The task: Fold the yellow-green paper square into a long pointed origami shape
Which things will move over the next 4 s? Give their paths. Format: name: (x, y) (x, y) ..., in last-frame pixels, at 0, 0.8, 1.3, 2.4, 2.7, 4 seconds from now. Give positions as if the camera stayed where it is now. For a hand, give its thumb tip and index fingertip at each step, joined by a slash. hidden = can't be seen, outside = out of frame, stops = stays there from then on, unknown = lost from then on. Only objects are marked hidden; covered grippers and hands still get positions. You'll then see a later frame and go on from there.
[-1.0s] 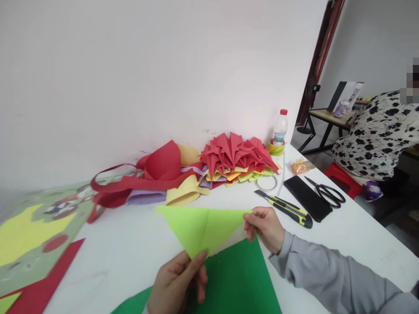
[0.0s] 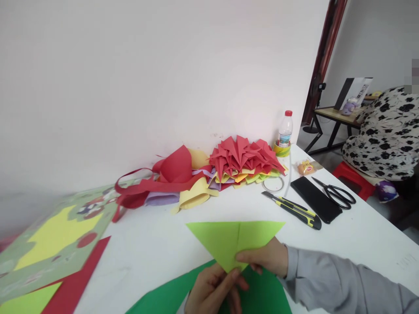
yellow-green folded paper: (234, 241) (241, 235) (239, 235) (217, 249) (218, 242) (226, 229)
left hand: (241, 268)/(243, 289) (241, 271)/(234, 296) (237, 267)/(224, 297) (238, 260)/(230, 282) (238, 259)/(229, 285) (191, 241)/(182, 261)
right hand: (233, 259)/(244, 265) (236, 248)/(253, 260) (237, 249)/(251, 259) (232, 267)/(239, 267) (237, 267)/(242, 268) (239, 260)/(247, 259)

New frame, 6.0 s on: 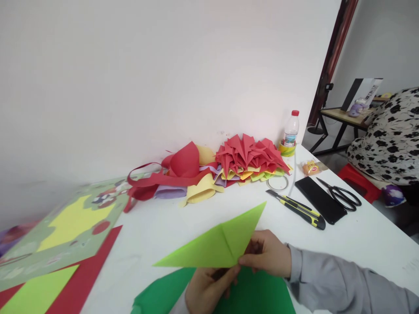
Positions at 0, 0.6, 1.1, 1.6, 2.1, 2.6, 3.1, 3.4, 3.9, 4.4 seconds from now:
yellow-green folded paper: (224, 244) (217, 239) (213, 240) (238, 242) (229, 251) (232, 256) (233, 259) (235, 264) (234, 262) (234, 260)
left hand: (243, 265)/(237, 282) (220, 276)/(219, 278) (210, 280)/(210, 282) (227, 258)/(224, 266) (233, 272)/(237, 234) (238, 280)/(235, 227) (240, 282)/(237, 229) (242, 285)/(238, 231) (241, 278)/(234, 228) (240, 277)/(234, 228)
right hand: (234, 266)/(242, 260) (253, 219)/(258, 232) (262, 211)/(258, 217) (250, 233)/(242, 236) (235, 271)/(230, 251) (243, 267)/(245, 241) (242, 280)/(238, 248) (236, 283)/(239, 257) (237, 276)/(240, 255) (238, 271)/(240, 253)

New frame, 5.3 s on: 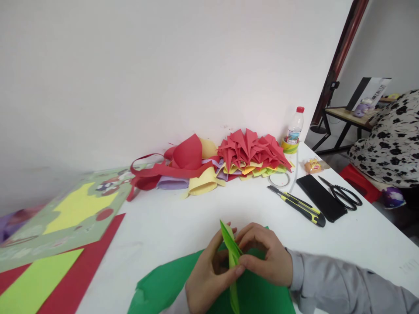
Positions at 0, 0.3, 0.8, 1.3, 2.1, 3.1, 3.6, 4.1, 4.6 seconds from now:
yellow-green folded paper: (233, 256) (233, 256) (235, 250) (235, 256) (239, 248) (236, 236) (229, 276) (235, 279) (239, 281)
left hand: (240, 264)/(234, 227) (241, 261)/(235, 225) (224, 252)/(227, 223) (211, 251)/(228, 222) (234, 251)/(229, 223) (220, 243)/(225, 223) (228, 245)/(237, 236) (236, 251)/(240, 246) (229, 242)/(231, 255)
right hand: (238, 264)/(241, 256) (240, 262)/(240, 256) (249, 243)/(246, 237) (256, 239)/(241, 229) (262, 235)/(245, 226) (257, 227)/(243, 219) (253, 251)/(230, 249) (239, 246)/(243, 248) (241, 250)/(245, 249)

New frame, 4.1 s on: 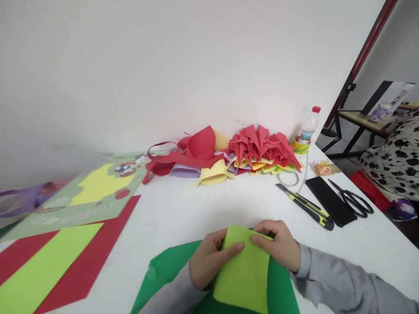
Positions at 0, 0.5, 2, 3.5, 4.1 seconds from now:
yellow-green folded paper: (243, 269) (247, 271) (246, 268) (260, 278) (254, 259)
left hand: (246, 242)/(249, 238) (239, 233)/(239, 245) (244, 240)/(245, 244) (256, 255)/(241, 272) (244, 245)/(243, 248)
right hand: (248, 238)/(250, 241) (250, 241)/(253, 242) (251, 238)/(256, 239) (251, 235)/(254, 239) (256, 224)/(258, 223)

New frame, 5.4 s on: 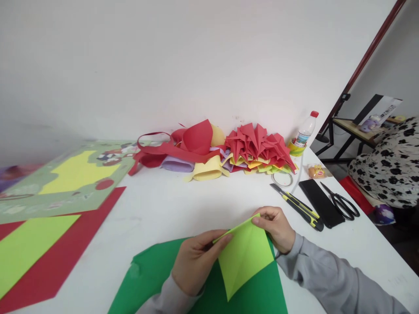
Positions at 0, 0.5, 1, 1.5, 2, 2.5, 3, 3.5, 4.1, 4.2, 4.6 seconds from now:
yellow-green folded paper: (244, 256) (244, 265) (250, 286) (250, 290) (252, 286) (249, 279) (249, 279) (252, 275) (253, 275) (253, 275) (255, 265)
left hand: (233, 235)/(235, 234) (237, 238)/(238, 238) (245, 251)/(244, 262) (245, 254)/(241, 265) (246, 256)/(239, 267) (241, 252)/(234, 264) (242, 251)/(223, 263) (247, 258)/(223, 268) (244, 265)/(216, 285) (243, 268)/(215, 287) (235, 259)/(210, 281)
right hand: (251, 219)/(252, 220) (249, 223)/(248, 225) (239, 247)/(241, 252) (237, 249)/(245, 253) (242, 241)/(247, 245) (248, 232)/(250, 237) (248, 231)/(250, 236) (249, 228)/(251, 233) (248, 228)/(250, 233) (249, 226)/(252, 231) (255, 217)/(256, 221)

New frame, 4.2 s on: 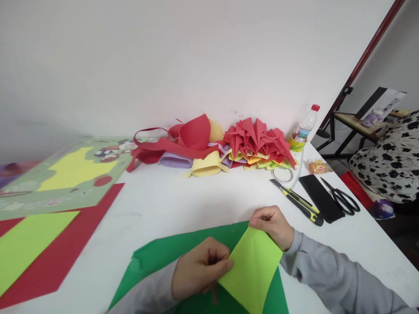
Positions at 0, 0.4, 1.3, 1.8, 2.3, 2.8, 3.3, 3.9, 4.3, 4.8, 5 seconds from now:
yellow-green folded paper: (252, 270) (254, 260) (244, 268) (251, 282) (237, 259) (229, 259) (230, 244) (234, 242) stops
left hand: (242, 263)/(214, 281) (234, 254)/(209, 275) (233, 241)/(208, 265) (241, 248)/(227, 268) (229, 229)/(225, 245) (232, 225)/(234, 231) (223, 220)/(221, 212) (243, 258)/(240, 219) (246, 270)/(239, 219) (247, 270)/(242, 219) (248, 273)/(239, 221)
right hand: (248, 221)/(251, 226) (254, 212)/(255, 216) (248, 223)/(248, 226) (240, 239)/(242, 244) (243, 230)/(247, 238) (242, 227)/(252, 239) (246, 222)/(252, 232) (251, 223)/(252, 221) (250, 224)/(251, 226) (249, 225)/(242, 218) (248, 226)/(246, 223)

